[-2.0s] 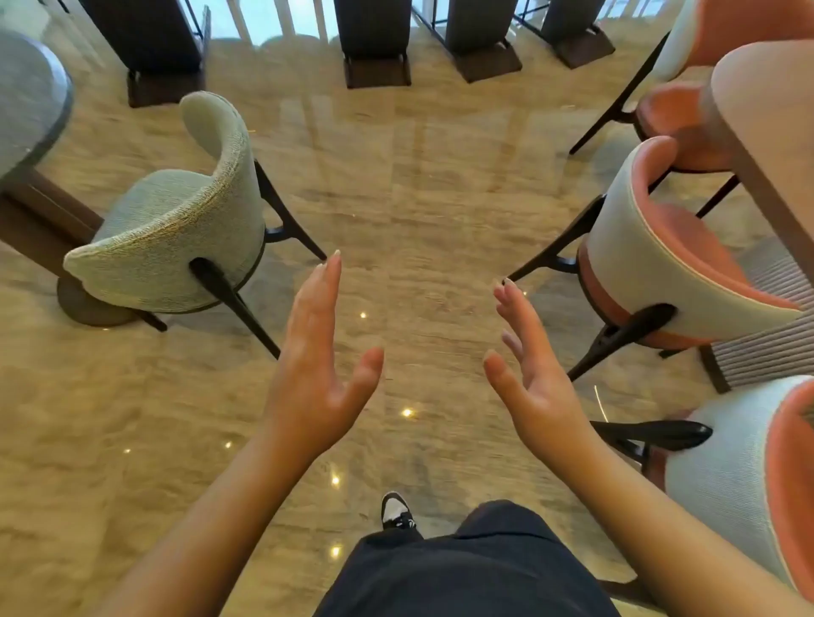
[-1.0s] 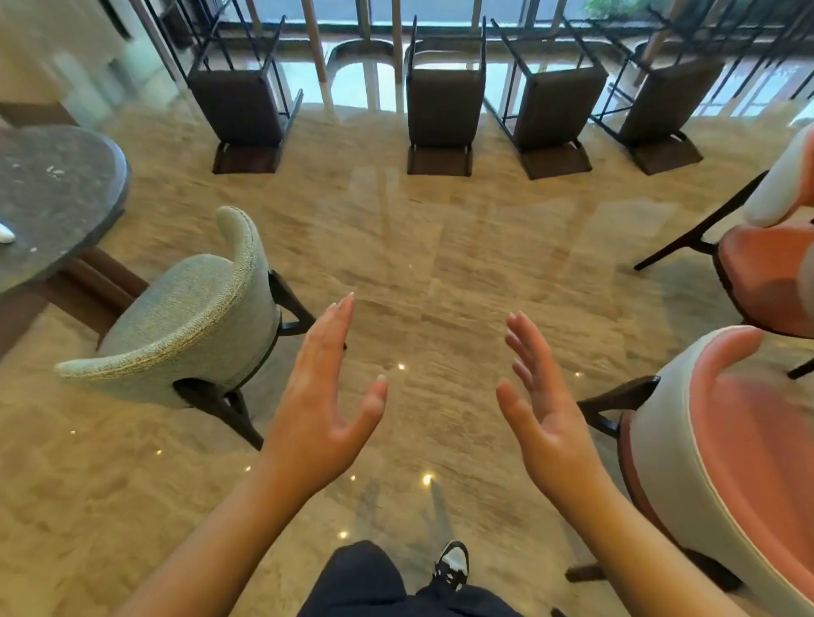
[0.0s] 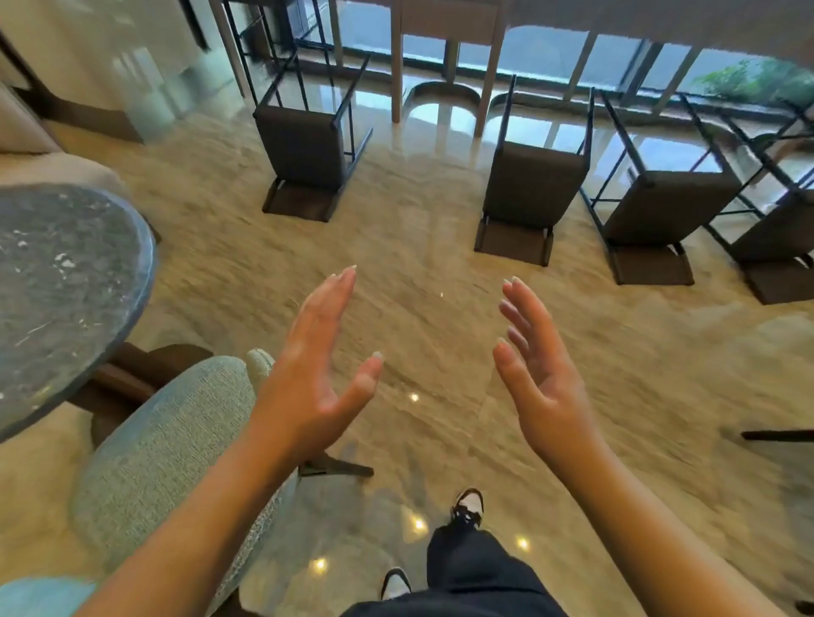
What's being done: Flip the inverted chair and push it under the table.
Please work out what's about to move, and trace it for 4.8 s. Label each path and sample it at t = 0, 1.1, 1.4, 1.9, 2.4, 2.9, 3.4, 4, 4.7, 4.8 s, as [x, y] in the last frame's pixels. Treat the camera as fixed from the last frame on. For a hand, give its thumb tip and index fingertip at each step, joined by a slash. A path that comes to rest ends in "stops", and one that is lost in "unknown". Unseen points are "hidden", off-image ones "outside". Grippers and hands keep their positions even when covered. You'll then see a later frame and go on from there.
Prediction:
brown bar chair with black legs: [303, 149] [303, 149] [303, 149] [303, 149] [303, 149] [303, 149] [303, 149] [303, 149] [320, 162] [321, 161]
left hand: [380, 357]/[356, 267] [275, 62]/[248, 31] [207, 14]/outside outside outside outside [221, 29]/[225, 13] [280, 160]/[285, 144] [290, 217]/[295, 203] [289, 217]/[295, 203]
right hand: [495, 343]/[508, 283] [333, 47]/[333, 32] [266, 2]/outside outside outside outside [229, 27]/[248, 23] [286, 159]/[295, 151] [298, 217]/[302, 203] [300, 217]/[302, 203]

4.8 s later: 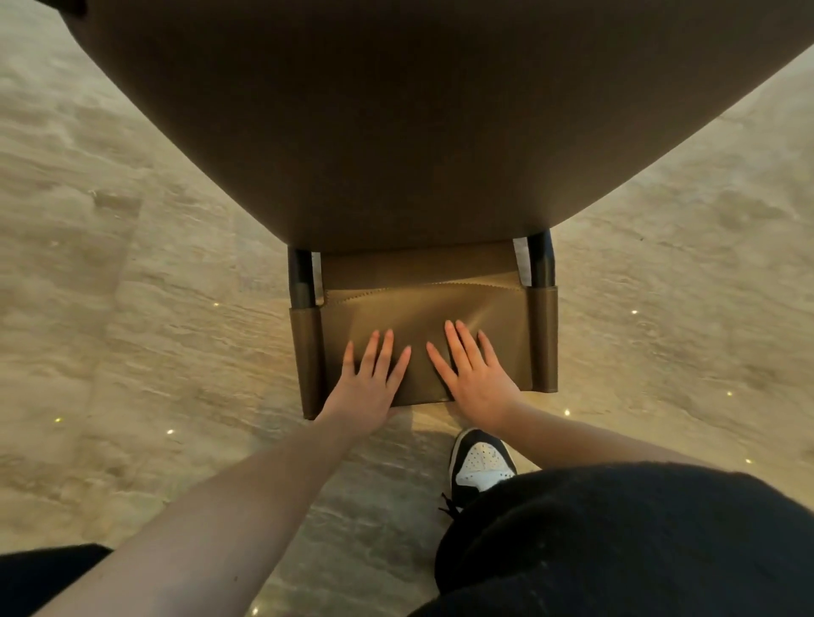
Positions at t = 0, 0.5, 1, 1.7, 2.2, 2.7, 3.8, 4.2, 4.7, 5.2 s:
brown bar chair with black legs: [417, 117] [433, 65] outside hidden hidden hidden hidden hidden hidden hidden
left hand: [399, 398]/[402, 341] [384, 399]/[402, 343] [320, 299]/[380, 194] unknown
right hand: [441, 394]/[432, 337] [464, 387]/[432, 335] [513, 276]/[437, 185] unknown

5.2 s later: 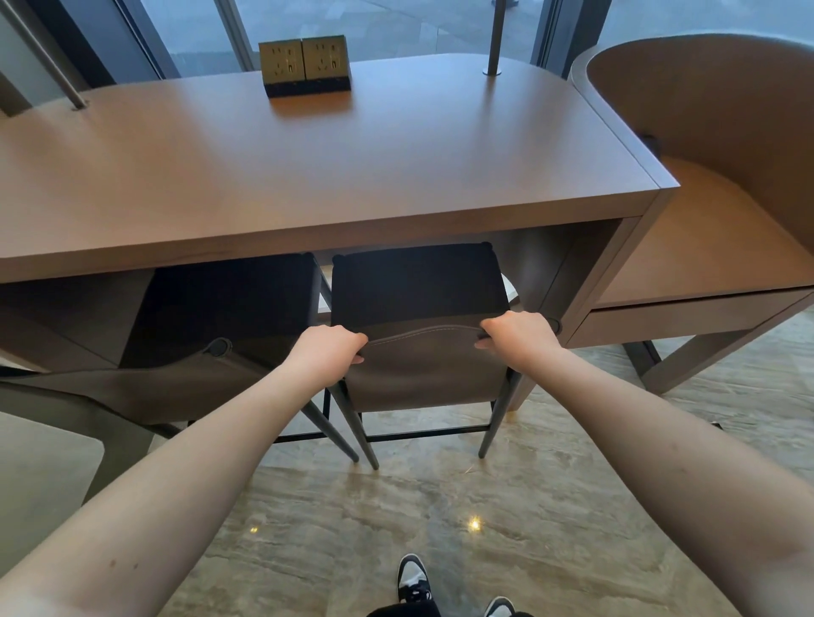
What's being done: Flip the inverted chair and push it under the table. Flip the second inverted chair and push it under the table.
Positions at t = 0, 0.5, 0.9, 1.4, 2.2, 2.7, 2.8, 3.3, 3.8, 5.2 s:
left hand: [353, 351]/[352, 346] [392, 359]/[386, 316] [592, 429]/[599, 346] unknown
right hand: [479, 335]/[490, 333] [472, 347]/[483, 313] [641, 421]/[659, 374] unknown

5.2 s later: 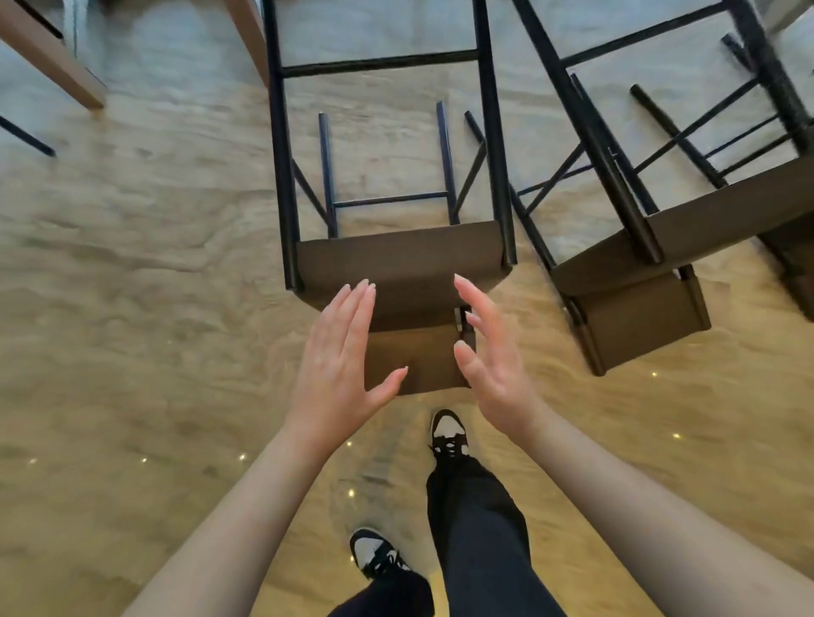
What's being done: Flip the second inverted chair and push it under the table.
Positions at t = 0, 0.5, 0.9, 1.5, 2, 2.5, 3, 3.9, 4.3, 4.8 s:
brown bar chair with black legs: [402, 271] [402, 271] [392, 264] [395, 246] [407, 197] [386, 43] outside outside outside outside
left hand: [403, 366]/[368, 288] [391, 379]/[383, 344] [400, 393]/[394, 359] [392, 395]/[393, 366] [388, 393]/[397, 364] [357, 298]/[384, 261] [305, 48]/[358, 41] outside outside outside
right hand: [449, 332]/[460, 280] [428, 375]/[428, 340] [421, 399]/[413, 361] [426, 389]/[415, 361] [442, 381]/[420, 356] [453, 278]/[421, 252] [456, 30]/[408, 13] outside outside outside

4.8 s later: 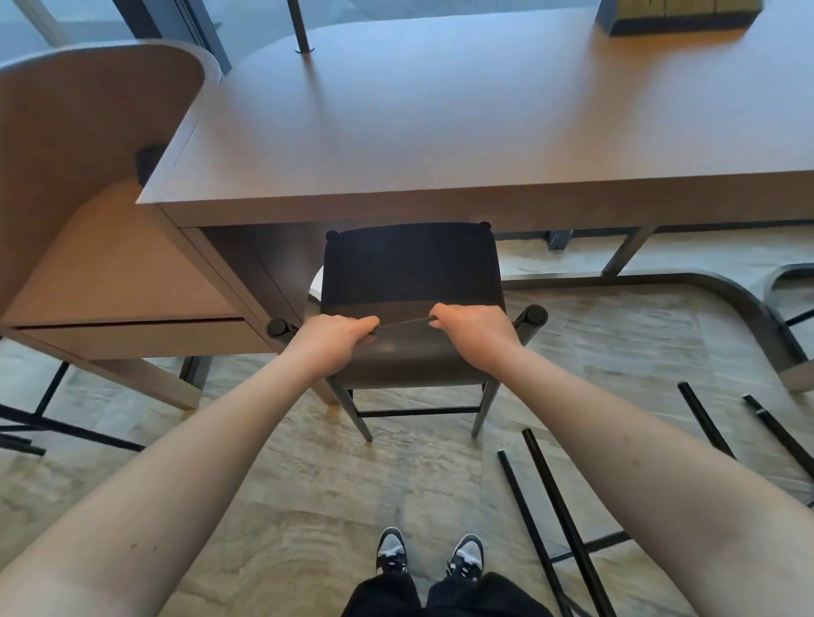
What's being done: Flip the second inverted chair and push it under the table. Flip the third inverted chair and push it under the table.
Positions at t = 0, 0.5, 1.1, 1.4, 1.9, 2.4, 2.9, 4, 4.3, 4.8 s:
brown bar chair with black legs: [411, 280] [378, 287] stops
left hand: [357, 332]/[368, 325] [374, 323]/[374, 275] [536, 469]/[555, 344] outside unknown
right hand: [441, 331]/[436, 316] [451, 301]/[463, 264] [689, 556]/[740, 456] outside unknown

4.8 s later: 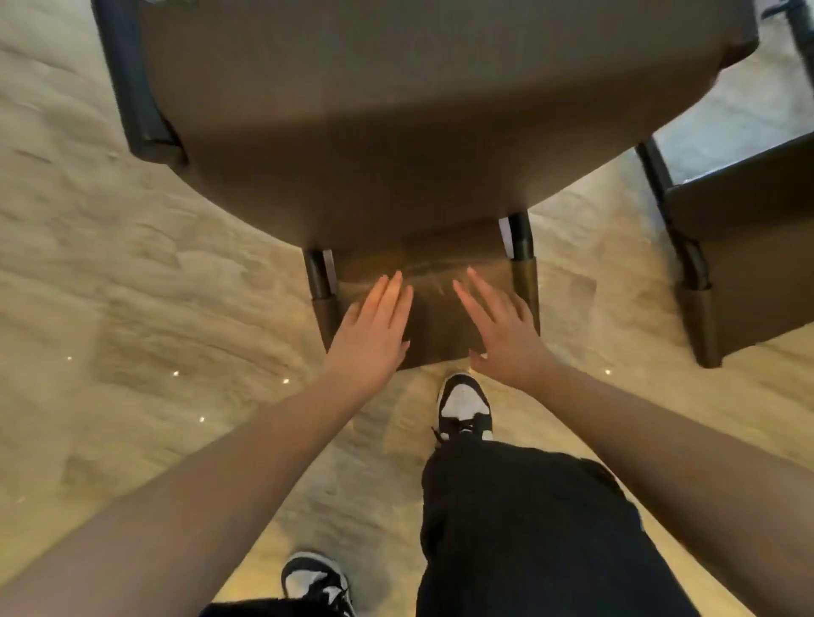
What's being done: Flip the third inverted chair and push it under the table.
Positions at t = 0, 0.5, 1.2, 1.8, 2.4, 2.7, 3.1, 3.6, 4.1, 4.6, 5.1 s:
brown bar chair with black legs: [420, 115] [396, 155] [412, 99] hidden hidden hidden hidden hidden hidden hidden hidden
left hand: [410, 344]/[403, 285] [408, 365]/[402, 318] [420, 377]/[412, 319] [314, 311]/[358, 200] unknown
right hand: [465, 356]/[455, 282] [460, 369]/[430, 324] [439, 376]/[433, 321] [535, 252]/[444, 180] unknown

